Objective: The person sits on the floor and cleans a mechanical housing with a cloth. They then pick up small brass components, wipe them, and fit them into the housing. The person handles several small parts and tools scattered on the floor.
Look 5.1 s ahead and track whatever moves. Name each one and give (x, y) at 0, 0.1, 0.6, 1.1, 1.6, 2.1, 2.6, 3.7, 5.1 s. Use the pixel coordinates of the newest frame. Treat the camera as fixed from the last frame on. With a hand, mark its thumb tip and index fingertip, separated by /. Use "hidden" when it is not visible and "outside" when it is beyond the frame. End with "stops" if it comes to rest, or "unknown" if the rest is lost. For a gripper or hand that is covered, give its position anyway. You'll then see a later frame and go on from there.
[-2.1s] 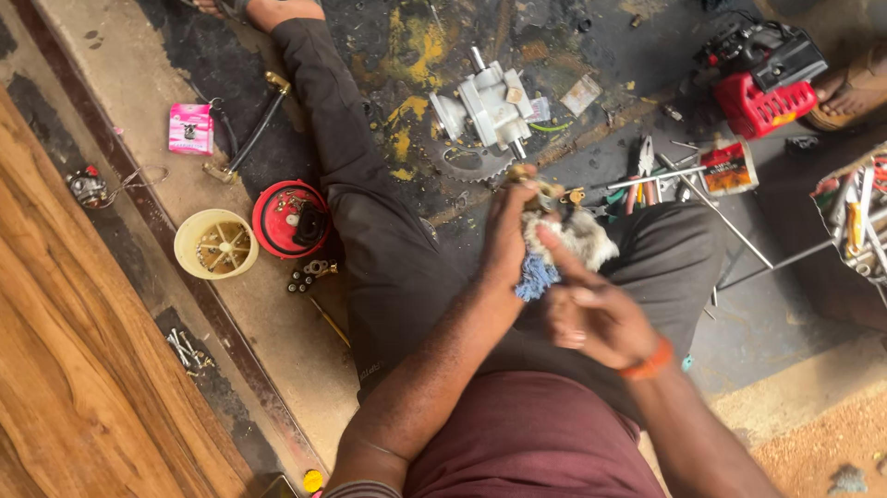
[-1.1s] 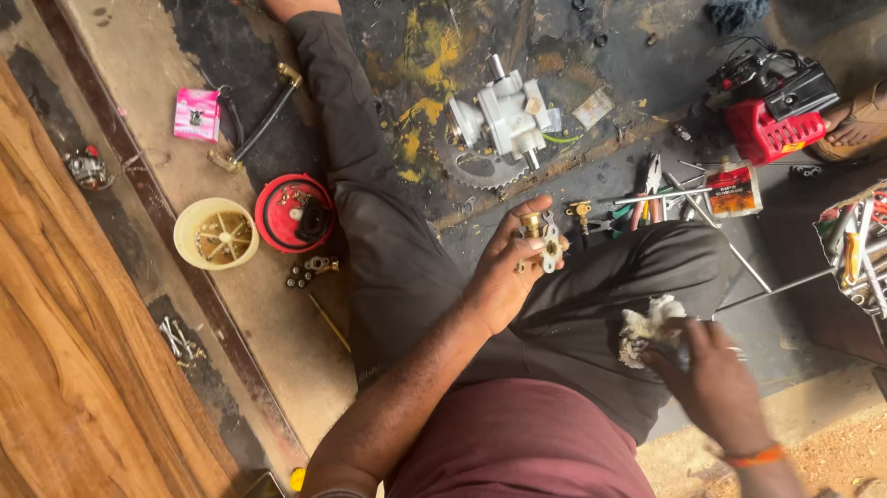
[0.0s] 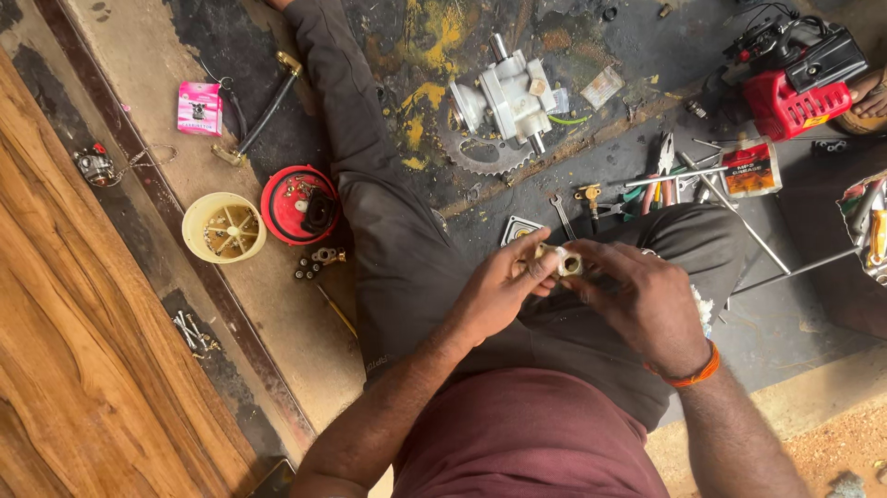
brass flanged fitting: (557, 263) (558, 268) (552, 269) (606, 257) (688, 301) (681, 299) (707, 295) (589, 239) (571, 186)
silver metal pump housing: (509, 98) (509, 98) (509, 98) (509, 98) (509, 98) (509, 98) (509, 98) (499, 175) (498, 171)
left hand: (546, 256)/(550, 236) (542, 255)/(553, 244) (518, 248)/(551, 261) (569, 257)/(592, 254) (637, 322)/(650, 301) (633, 339)/(633, 316) (450, 82)/(441, 90) (425, 166)/(467, 155) (470, 184)/(486, 192)
right hand: (577, 291)/(576, 247) (572, 296)/(567, 248) (539, 281)/(549, 249) (624, 240)/(638, 227) (719, 283)/(724, 286) (698, 277)/(704, 279) (730, 277)/(729, 275) (612, 214)/(617, 207) (600, 177)/(583, 171)

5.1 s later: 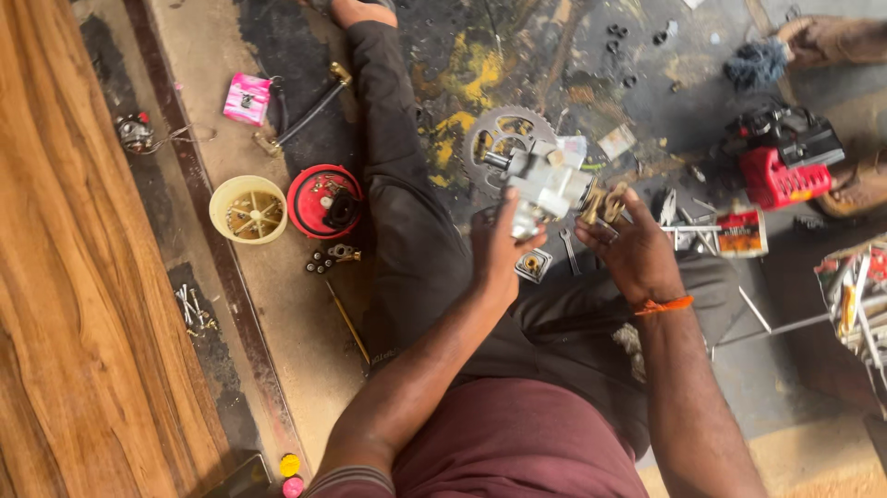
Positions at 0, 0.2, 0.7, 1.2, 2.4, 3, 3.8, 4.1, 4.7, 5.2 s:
white and blue cleaning rag: (631, 349) (631, 349) (631, 349) (631, 349) (622, 297) (531, 281) (645, 350) stops
brass flanged fitting: (604, 208) (581, 144) (536, 115) (533, 109) (549, 122) stops
silver metal pump housing: (545, 183) (528, 141) (496, 122) (488, 120) (490, 144) stops
brass fitting with silvery flange: (344, 253) (344, 253) (344, 253) (344, 253) (344, 253) (344, 253) (344, 253) (339, 253) (384, 282) (472, 273)
left hand: (512, 195)/(521, 207) (513, 157)/(503, 169) (508, 136)/(494, 160) (502, 140)/(478, 162) (587, 279)/(598, 287) (486, 281)/(492, 279) (335, 264)/(330, 240) (339, 267)/(329, 244) (375, 291)/(372, 263) (452, 291)/(453, 233)
right hand: (631, 203)/(612, 198) (634, 217)/(612, 217) (674, 248)/(645, 248) (689, 247)/(661, 247) (621, 298)/(624, 287) (555, 292)/(555, 260) (654, 324)/(675, 279) (607, 293)/(621, 248) (429, 270)/(424, 245) (481, 269)/(464, 251)

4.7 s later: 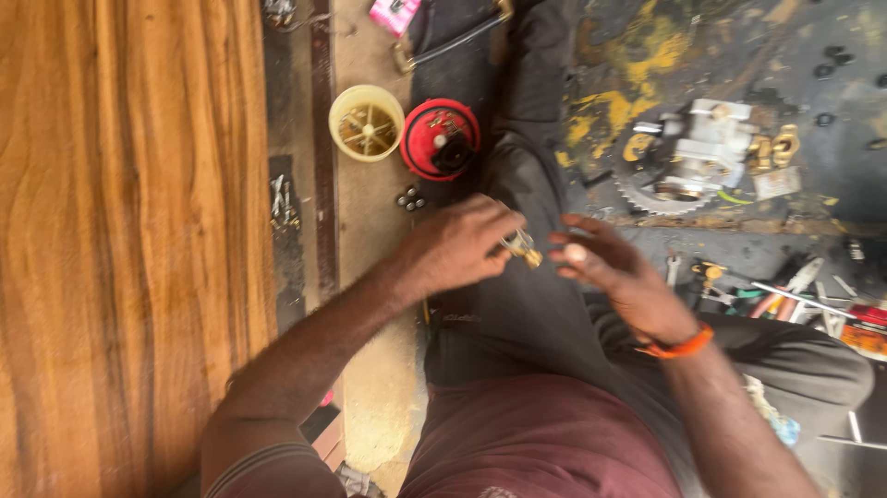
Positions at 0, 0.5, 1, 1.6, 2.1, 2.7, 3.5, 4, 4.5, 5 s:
white and blue cleaning rag: (769, 412) (769, 412) (769, 412) (769, 412) (769, 412) (737, 423) (721, 146) (719, 146) (724, 143) (716, 140)
brass fitting with silvery flange: (521, 248) (633, 276) (673, 284) (689, 293) (648, 266) (589, 215) (620, 157) (627, 155) (638, 149) (632, 154)
left hand: (503, 252)/(514, 222) (599, 287)/(624, 227) (654, 291)/(679, 259) (664, 292)/(693, 265) (620, 254)/(640, 254) (586, 194)/(587, 202) (629, 142)/(621, 151) (641, 147)/(625, 129) (648, 138)/(642, 120) (649, 135)/(640, 134)
right hand: (577, 254)/(568, 224) (636, 276)/(611, 247) (684, 290)/(643, 271) (689, 299)/(663, 265) (679, 339)/(679, 303) (733, 446)/(751, 427) (704, 133)/(716, 127) (700, 138)/(714, 134) (703, 135)/(719, 129) (696, 139)/(712, 128)

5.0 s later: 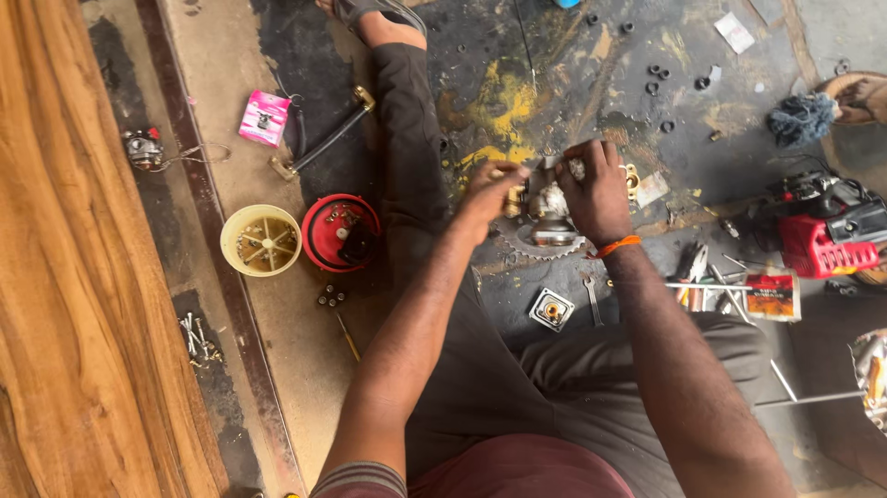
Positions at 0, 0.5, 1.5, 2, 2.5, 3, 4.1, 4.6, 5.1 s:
white and blue cleaning rag: (575, 170) (574, 178) (569, 172) (615, 169) (648, 271) (623, 200) (524, 277) hidden hidden
brass flanged fitting: (631, 181) (631, 181) (631, 181) (631, 181) (631, 181) (611, 192) hidden (610, 181) (610, 181)
silver metal pump housing: (552, 205) (552, 205) (552, 205) (552, 205) (552, 205) (555, 199) (547, 187) stops
brass fitting with silvery flange: (513, 198) (511, 205) (512, 185) (503, 191) (494, 191) (500, 188) (493, 183) stops
left hand: (525, 173)/(519, 173) (523, 172)/(519, 180) (513, 176)/(494, 156) (505, 178)/(479, 163) (507, 192)/(475, 172) (528, 210)/(482, 177) (499, 295)/(504, 287) (366, 302)/(362, 291) (321, 296)/(329, 277)
right hand: (560, 172)/(570, 159) (559, 174)/(570, 162) (555, 175)/(566, 163) (610, 177)/(619, 159) (672, 262)/(663, 245) (620, 214)/(617, 201) (503, 382)/(483, 353) (652, 365)/(659, 334) (691, 377)/(688, 343)

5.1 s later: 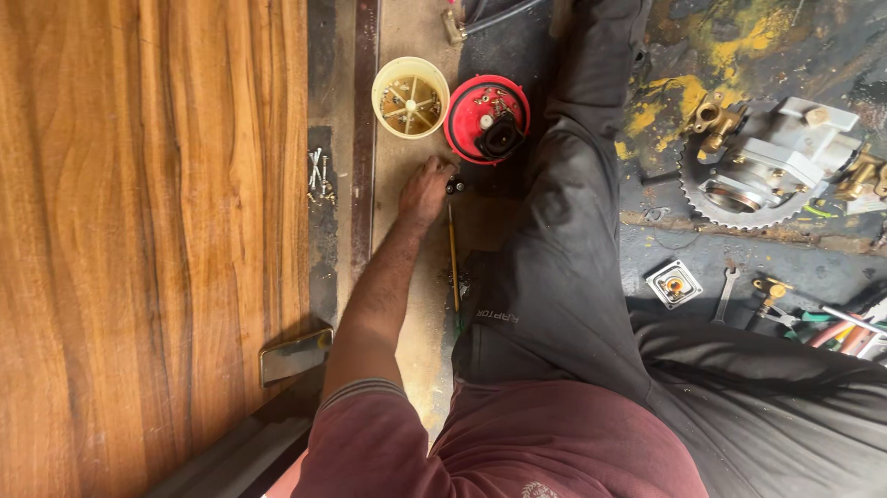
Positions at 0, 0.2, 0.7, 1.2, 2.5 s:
brass flanged fitting: (865, 177) (865, 177) (865, 177) (865, 177) (871, 194)
silver metal pump housing: (783, 152) (783, 152) (783, 152) (783, 152) (795, 171)
small black ring seal: (441, 167) (442, 165) (468, 186) (715, 299) hidden
left hand: (442, 181)/(457, 166) (443, 181)/(454, 169) (471, 199)/(468, 189) (715, 303)/(726, 287) (758, 171)/(694, 118)
right hand: (835, 429)/(854, 395) (839, 439)/(853, 402) outside (730, 310)/(721, 294) (874, 227)/outside

